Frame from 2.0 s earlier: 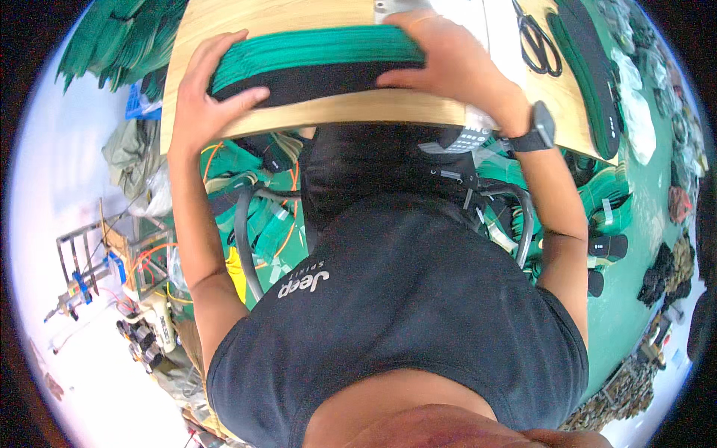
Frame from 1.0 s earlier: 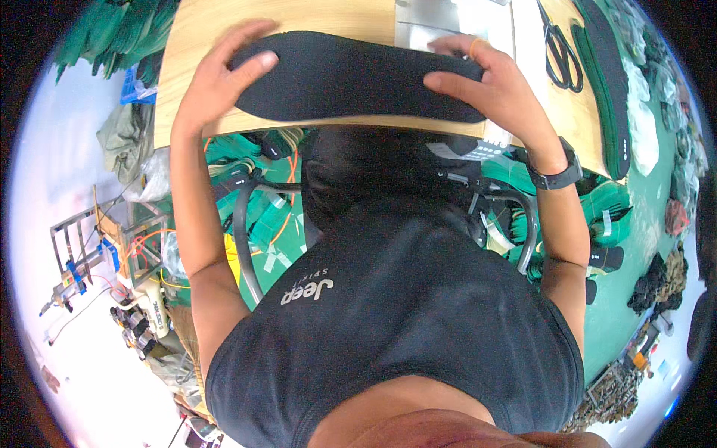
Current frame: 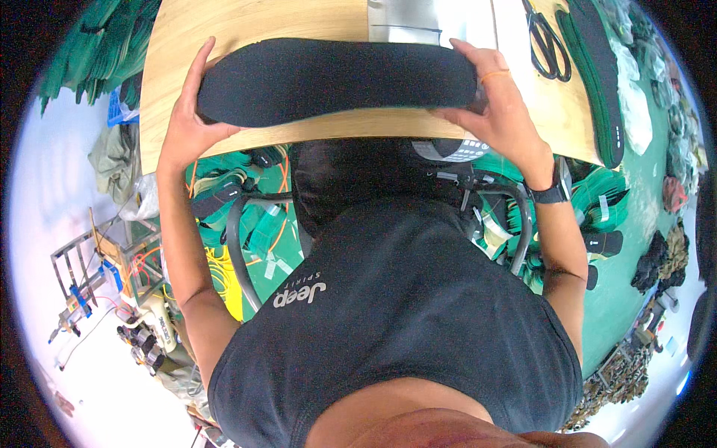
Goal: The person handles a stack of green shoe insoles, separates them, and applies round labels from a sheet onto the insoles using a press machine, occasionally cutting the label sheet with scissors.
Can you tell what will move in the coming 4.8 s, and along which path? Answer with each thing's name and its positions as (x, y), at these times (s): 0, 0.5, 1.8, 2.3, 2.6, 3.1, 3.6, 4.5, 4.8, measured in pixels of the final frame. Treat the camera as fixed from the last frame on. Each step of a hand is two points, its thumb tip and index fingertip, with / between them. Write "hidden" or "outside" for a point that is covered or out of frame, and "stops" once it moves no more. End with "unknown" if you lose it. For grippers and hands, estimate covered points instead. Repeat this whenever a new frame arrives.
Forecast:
stack of black and green insoles: (336, 78) (352, 30) (355, 3) (373, 3) (373, 3) (373, 3) (373, 3) outside outside
clear label sheet with white logos: (465, 148) (465, 148) (465, 148) (491, 113) (451, 110) (463, 148) (439, 91) (450, 60) (449, 53)
left hand: (242, 124)/(216, 40) (255, 65)/(224, 0) (262, 31)/outside (294, 53)/(295, 43) (439, 90)/(426, 99) (417, 91)/(421, 97) (402, 45)/(405, 47) (392, 3)/outside (385, 15)/outside
right hand: (444, 109)/(456, 40) (451, 45)/outside (466, 23)/outside (482, 56)/(486, 43) (442, 171)/(441, 154) (454, 129)/(447, 126) (431, 100)/(415, 104) (450, 33)/(436, 37) (453, 18)/(442, 23)

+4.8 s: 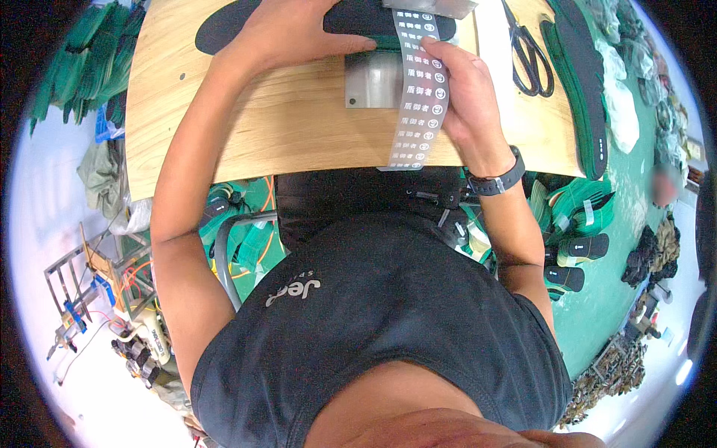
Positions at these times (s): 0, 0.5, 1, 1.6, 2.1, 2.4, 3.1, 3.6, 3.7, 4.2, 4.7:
clear label sheet with white logos: (421, 92) (423, 91) (421, 91) (411, 94) (435, 96) (423, 94) stops
left hand: (363, 41)/outside (366, 37)/outside (368, 40)/outside (359, 37)/outside outside outside outside outside outside outside (353, 39)/outside
right hand: (431, 42)/(420, 48) (433, 48)/(418, 52) (430, 47)/(421, 53) (430, 39)/(416, 52) (456, 48)/(444, 50) (435, 41)/(427, 51) (440, 41)/(433, 55) (436, 43)/(427, 55) (436, 43)/(427, 55) (436, 40)/(431, 61) (450, 46)/(436, 63)

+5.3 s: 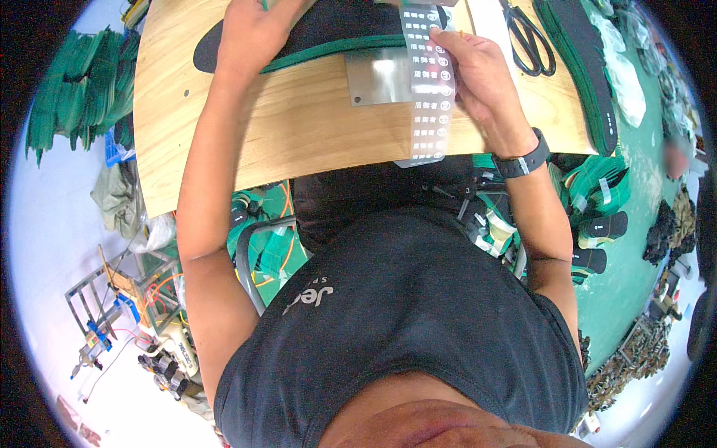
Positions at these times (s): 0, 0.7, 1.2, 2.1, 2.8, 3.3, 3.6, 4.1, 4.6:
left hand: outside outside (360, 30)/outside outside outside (298, 4)/(298, 0) (354, 43)/outside (302, 2)/(305, 1) outside
right hand: (433, 30)/(430, 48) (429, 28)/(427, 47) (435, 30)/(432, 53) (465, 32)/(452, 36) (431, 31)/(430, 53) (428, 29)/(429, 54) (437, 34)/(432, 52) (456, 27)/(446, 40) (428, 31)/(425, 54)

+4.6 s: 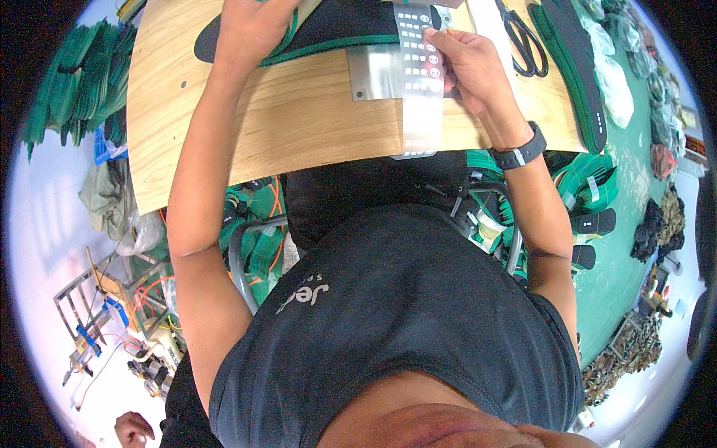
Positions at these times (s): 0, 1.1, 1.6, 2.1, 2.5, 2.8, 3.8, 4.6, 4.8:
stack of black and green insoles: (319, 28) (332, 16) (327, 24) (302, 11) (299, 9) (309, 4) (298, 5) (323, 7) (326, 9)
clear label sheet with white logos: (421, 81) (419, 88) (432, 83) (416, 79) (409, 84) (413, 82) (412, 84) (413, 93) (412, 85)
left hand: outside (354, 36)/outside (304, 1)/(284, 0) outside outside (292, 1)/outside (277, 1)/outside (334, 32)/outside (332, 51)/(324, 0)
right hand: (429, 30)/(425, 52) (430, 42)/(429, 65) (466, 32)/(453, 43) (427, 38)/(426, 58) (418, 39)/(423, 66) (418, 35)/(426, 62) (421, 45)/(425, 72) stops

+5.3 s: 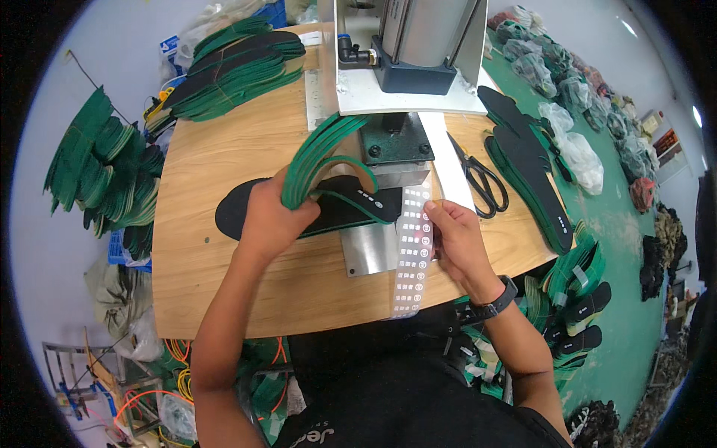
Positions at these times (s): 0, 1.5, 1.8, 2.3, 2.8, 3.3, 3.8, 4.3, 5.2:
stack of black and green insoles: (316, 196) (294, 189) (306, 181) (322, 188) (328, 195) (322, 196) (310, 191) (298, 186) (301, 185)
clear label sheet with white logos: (413, 249) (394, 263) (394, 261) (391, 252) (391, 261) (392, 252) stops
left hand: (311, 203)/(307, 189) (276, 188)/(272, 181) (304, 202)/(291, 178) (320, 217)/(308, 169) (319, 218)/(311, 171) (328, 228)/(310, 168) (299, 196)/(299, 180) (287, 193)/(287, 180) (287, 196)/(289, 183)
right hand: (430, 204)/(422, 222) (395, 211)/(403, 236) (395, 210)/(402, 235) (398, 215)/(407, 242) (397, 223)/(405, 244) (401, 217)/(403, 238) (405, 211)/(403, 228) (395, 215)/(399, 236) (394, 213)/(403, 237)

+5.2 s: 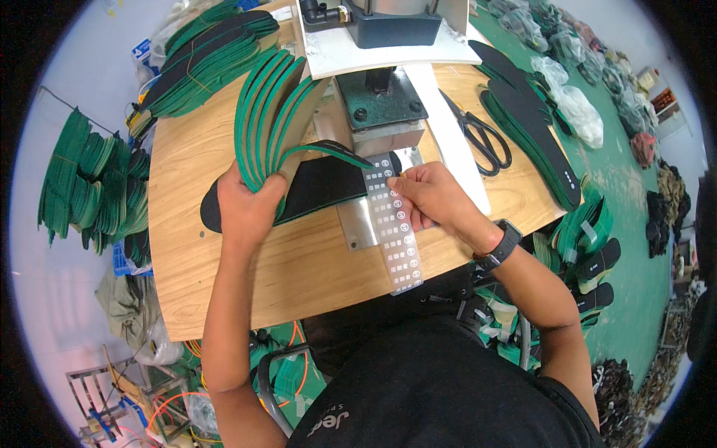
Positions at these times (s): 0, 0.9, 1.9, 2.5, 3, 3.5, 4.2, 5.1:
stack of black and green insoles: (288, 164) (308, 173) (284, 167) (286, 167) (294, 170) (313, 174) (293, 172) (281, 166)
left hand: (275, 177)/(276, 163) (309, 205)/(296, 146) (272, 179)/(265, 166) (273, 180)/(263, 170) (286, 186)/(271, 158) (313, 207)/(293, 140) (286, 189)/(268, 145) (265, 173)/(254, 151)
right hand: (391, 180)/(403, 204) (413, 185)/(415, 208) (388, 182)/(399, 205) (389, 183)/(401, 207) (386, 184)/(399, 208) (397, 190)/(407, 215) (400, 186)/(397, 202) (388, 179)/(403, 202)

